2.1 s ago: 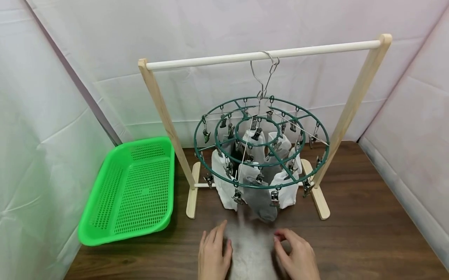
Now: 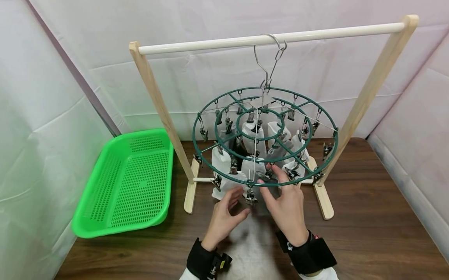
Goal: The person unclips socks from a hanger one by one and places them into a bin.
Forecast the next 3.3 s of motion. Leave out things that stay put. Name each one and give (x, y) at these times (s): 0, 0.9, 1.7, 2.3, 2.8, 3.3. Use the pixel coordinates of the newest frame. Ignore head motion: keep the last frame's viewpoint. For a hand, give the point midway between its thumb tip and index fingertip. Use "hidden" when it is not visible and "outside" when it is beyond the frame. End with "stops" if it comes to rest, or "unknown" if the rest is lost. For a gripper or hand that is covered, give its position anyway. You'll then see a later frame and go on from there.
gray sock: (264, 191) (259, 204) (257, 212) (229, 215) (195, 211) (158, 193)
left hand: (247, 196) (257, 195) (258, 206) (232, 209) (197, 202) (161, 182)

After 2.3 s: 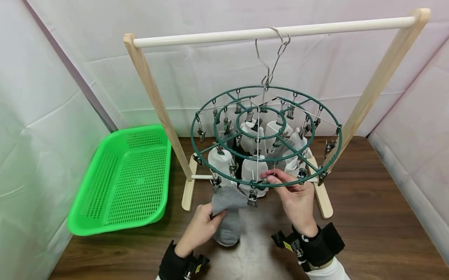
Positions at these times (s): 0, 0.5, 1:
gray sock: (228, 214) (193, 210) (155, 191)
left hand: (231, 207) (195, 201) (159, 180)

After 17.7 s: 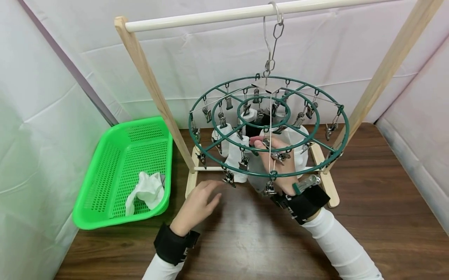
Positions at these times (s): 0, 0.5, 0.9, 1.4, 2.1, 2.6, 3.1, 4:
gray sock: (257, 171) (255, 174) (251, 177) (236, 192) (190, 185) (135, 182) (140, 198) hidden
left hand: (224, 187) (247, 171) (247, 179) (234, 181) (190, 175) (135, 171) (133, 178) unknown
right hand: (255, 141) (258, 148) (262, 152) (274, 148) (274, 152) (273, 158) (274, 178) unknown

